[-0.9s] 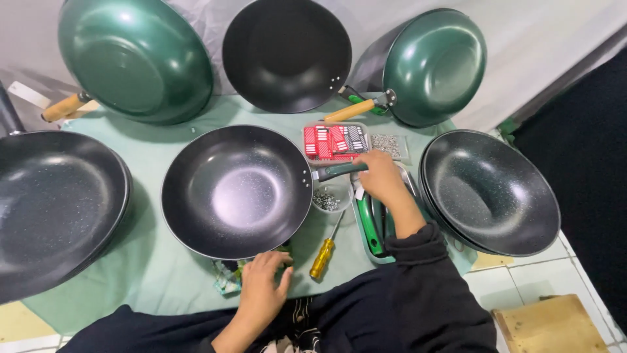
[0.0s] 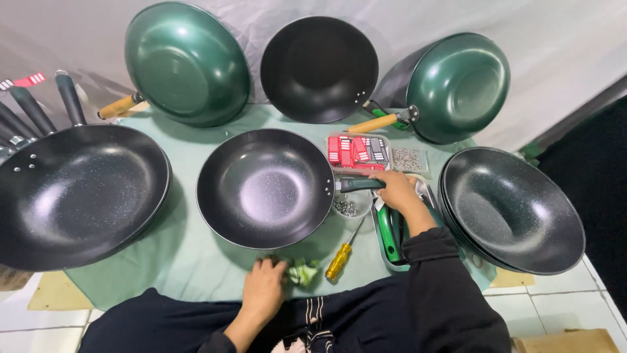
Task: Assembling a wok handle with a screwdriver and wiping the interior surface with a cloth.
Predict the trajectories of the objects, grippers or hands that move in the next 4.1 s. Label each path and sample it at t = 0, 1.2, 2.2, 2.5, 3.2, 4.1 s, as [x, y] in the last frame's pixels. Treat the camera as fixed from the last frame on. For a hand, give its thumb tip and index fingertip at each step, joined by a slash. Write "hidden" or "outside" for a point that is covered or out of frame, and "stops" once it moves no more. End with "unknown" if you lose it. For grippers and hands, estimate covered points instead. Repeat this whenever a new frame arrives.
green patterned cloth: [294, 270] [288, 164] [266, 221] [290, 212] [252, 174] [309, 215]
left hand: [284, 278]/[286, 265] [305, 182]/[304, 163] [284, 233]/[283, 229] [304, 225]/[310, 218] [261, 176]/[257, 173] [296, 236]/[314, 211]

